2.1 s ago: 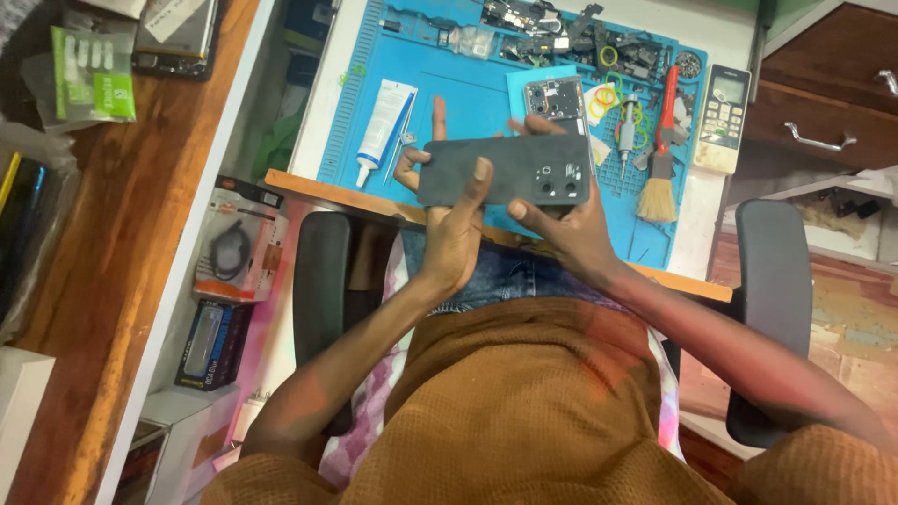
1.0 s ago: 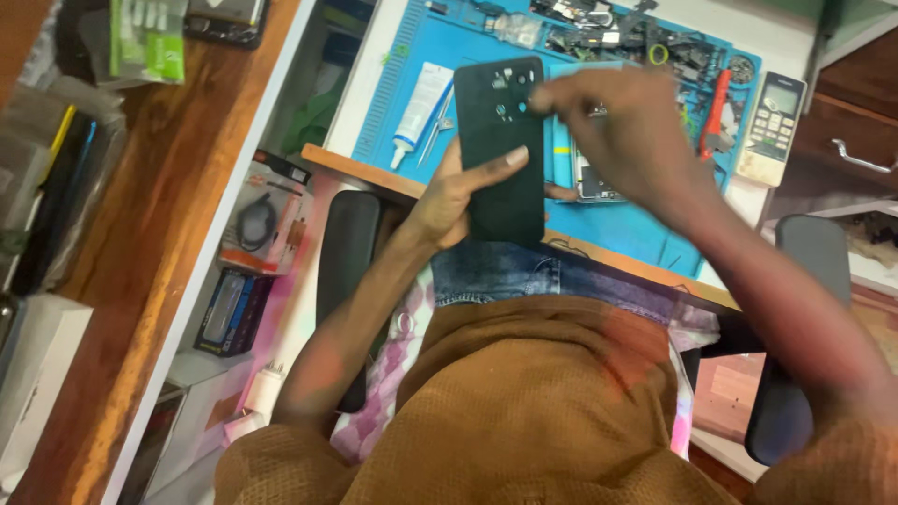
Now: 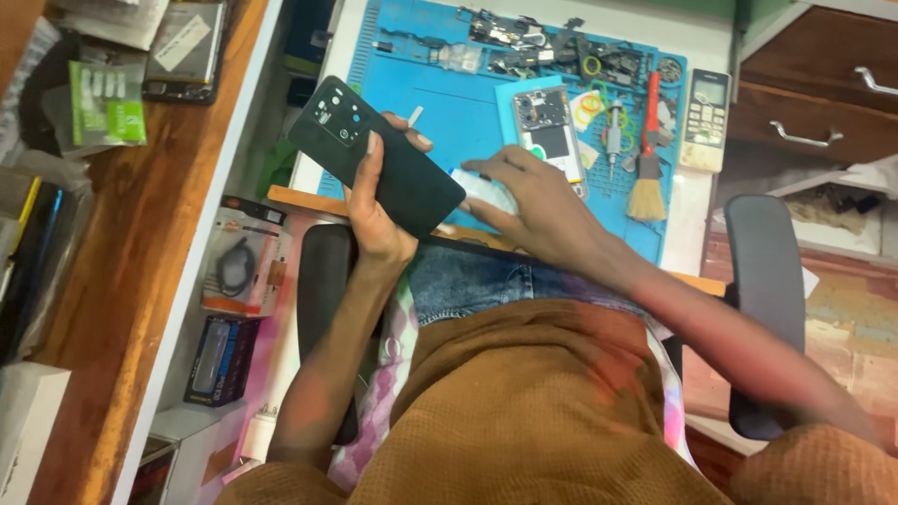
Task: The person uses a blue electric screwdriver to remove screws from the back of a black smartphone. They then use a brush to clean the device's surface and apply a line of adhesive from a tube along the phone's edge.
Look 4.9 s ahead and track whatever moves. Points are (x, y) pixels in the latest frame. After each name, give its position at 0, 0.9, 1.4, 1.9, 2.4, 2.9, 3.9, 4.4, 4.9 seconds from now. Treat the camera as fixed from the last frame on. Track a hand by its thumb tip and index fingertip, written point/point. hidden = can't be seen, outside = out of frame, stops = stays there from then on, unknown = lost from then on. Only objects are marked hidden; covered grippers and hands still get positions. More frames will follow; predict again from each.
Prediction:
black phone back cover: (376, 157) (389, 148) (477, 201) (500, 232) (508, 243) stops
white and blue adhesive tube: (488, 194) (630, 169) (670, 199) (586, 223) (571, 243) (560, 250) (564, 254) (574, 247) (585, 250)
left hand: (366, 143)/(392, 126) (393, 128)/(410, 115) (459, 167)/(470, 105) (430, 191)/(521, 160) (439, 207)/(524, 168) (439, 211)/(522, 166) (444, 217)/(526, 168) stops
right hand: (463, 207)/(460, 163) (606, 193)/(637, 159) (729, 192)/(678, 176) (660, 224)/(569, 182) (584, 245)/(555, 194) (576, 245)/(547, 200) (578, 253)/(546, 208) (589, 249)/(557, 203) (599, 255)/(569, 207)

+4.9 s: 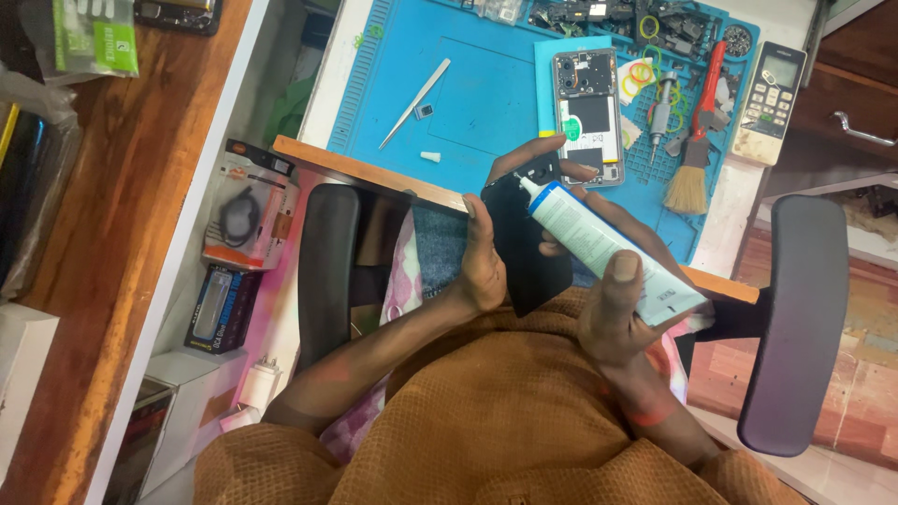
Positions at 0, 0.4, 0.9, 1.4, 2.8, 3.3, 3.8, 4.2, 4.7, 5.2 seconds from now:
black phone back cover: (528, 234) (526, 235) (527, 237) (526, 237) (526, 236) (527, 239) (530, 233) (567, 209) (557, 257) (529, 220)
white and blue adhesive tube: (610, 248) (605, 246) (609, 247) (611, 243) (622, 236) (626, 236) (672, 227) (697, 167) (701, 198) (564, 262)
left hand: (456, 200)/(553, 148) (455, 199)/(554, 146) (454, 202)/(556, 141) (454, 204)/(556, 137) (453, 200)/(555, 142) (456, 202)/(554, 142) (454, 211)/(525, 122) (490, 266)/(505, 113) (556, 206)/(622, 188) (530, 172)/(593, 159)
right hand: (628, 258)/(599, 198) (623, 252)/(599, 199) (628, 255)/(601, 197) (630, 254)/(603, 196) (644, 244)/(618, 182) (651, 240)/(619, 180) (717, 240)/(662, 189) (762, 199)/(692, 149) (755, 221)/(699, 162) (578, 256)/(547, 220)

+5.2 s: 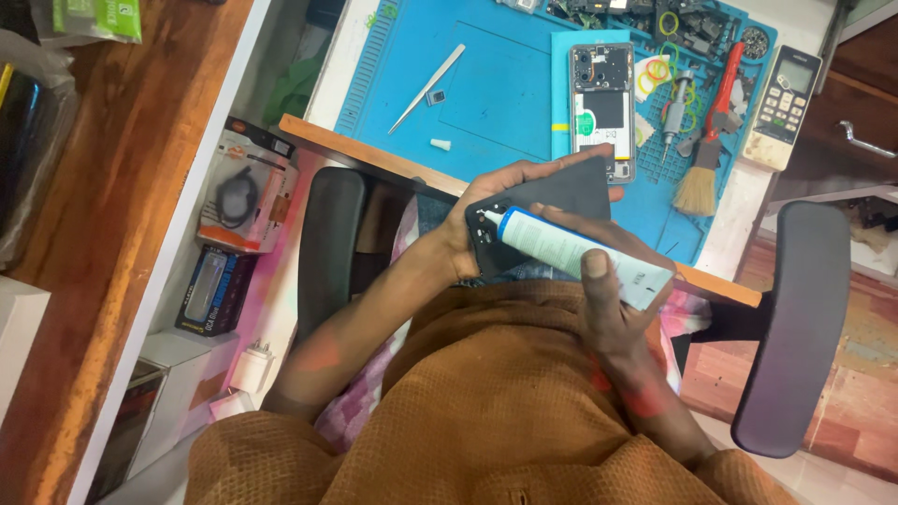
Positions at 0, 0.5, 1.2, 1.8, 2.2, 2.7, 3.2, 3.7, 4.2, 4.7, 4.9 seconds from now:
black phone back cover: (540, 213) (548, 226) (617, 287) (525, 196) (528, 201) (529, 207) (531, 207) (531, 199) (528, 192) stops
white and blue adhesive tube: (578, 257) (675, 190) (675, 169) (590, 242) (560, 252) (559, 250) (568, 248) (574, 243) (567, 244) stops
left hand: (544, 165)/(608, 155) (545, 163)/(608, 173) (670, 270)/(627, 179) (527, 148)/(590, 115) (535, 154)/(594, 136) (537, 156)/(594, 144) (538, 154)/(598, 143) (535, 145)/(592, 126) (524, 135)/(580, 105) stops
right hand: (595, 251)/(560, 214) (692, 218)/(660, 153) (726, 216)/(702, 149) (635, 245)/(588, 202) (580, 248)/(546, 211) (571, 244)/(540, 217) (580, 242)/(549, 211) (590, 235)/(557, 207) (581, 237)/(548, 208) stops

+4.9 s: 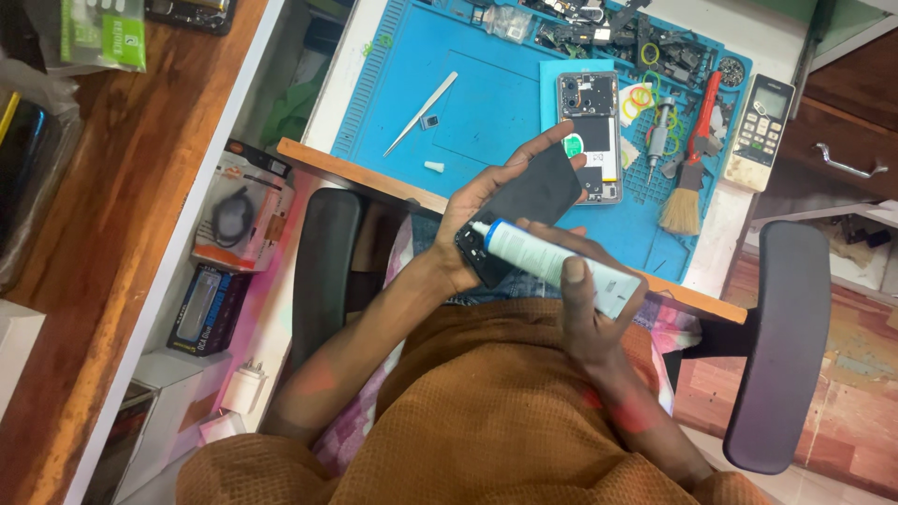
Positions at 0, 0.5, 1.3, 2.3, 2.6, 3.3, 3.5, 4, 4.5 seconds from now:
white and blue adhesive tube: (560, 267) (566, 261) (573, 259) (567, 263) (572, 257) (579, 258) (584, 249) stops
right hand: (574, 258)/(544, 230) (578, 255)/(546, 226) (588, 252)/(556, 224) (585, 251)/(553, 224) (589, 250)/(555, 222) (595, 248)/(560, 220) (598, 246)/(567, 215) (603, 242)/(572, 212) (604, 243)/(573, 212)

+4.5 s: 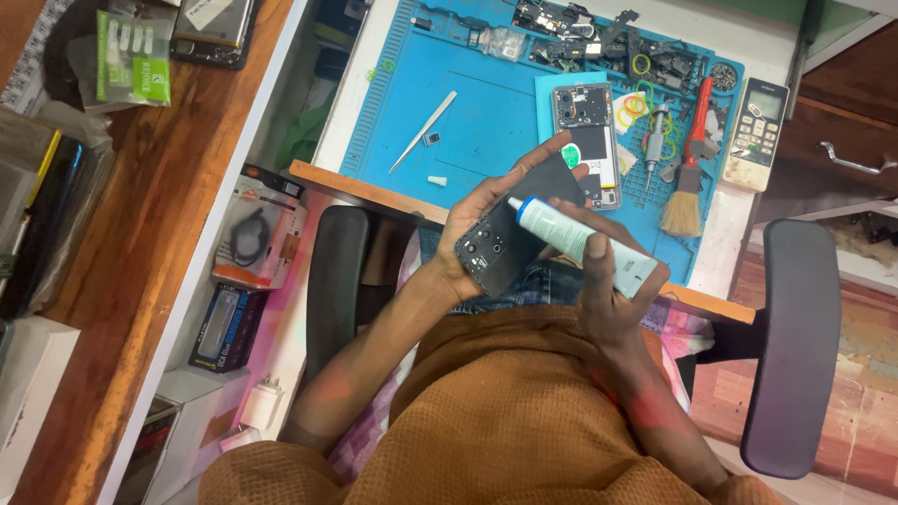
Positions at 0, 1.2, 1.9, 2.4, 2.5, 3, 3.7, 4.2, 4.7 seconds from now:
white and blue adhesive tube: (585, 245) (591, 240) (595, 236) (598, 235) (601, 232) (602, 228) (606, 230) (611, 229) (619, 225)
right hand: (597, 237)/(568, 210) (603, 235)/(574, 208) (604, 230)/(577, 206) (609, 228)/(581, 206) (612, 223)/(587, 203) (614, 222)/(590, 199) (620, 219)/(596, 196) (625, 217)/(600, 193) (632, 214)/(604, 190)

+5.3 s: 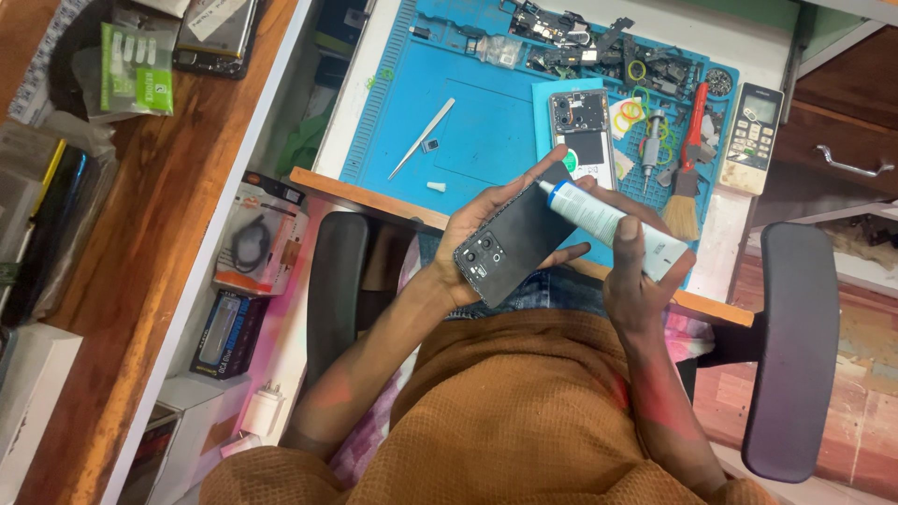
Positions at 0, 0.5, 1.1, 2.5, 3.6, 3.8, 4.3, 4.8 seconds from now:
black phone back cover: (518, 234) (521, 235) (523, 235) (517, 226) (547, 233) stops
white and blue adhesive tube: (615, 229) (623, 225) (632, 221) (687, 206) (605, 229) (600, 231) (604, 231) (607, 232)
left hand: (513, 175)/(566, 146) (516, 176)/(570, 151) (516, 177)/(570, 150) (532, 209)/(532, 139) (501, 179)/(561, 152) stops
right hand: (631, 217)/(604, 194) (637, 214)/(613, 188) (646, 214)/(619, 188) (737, 211)/(688, 174) (615, 228)/(598, 189) (610, 230)/(591, 192) (617, 232)/(599, 191) (621, 234)/(603, 193)

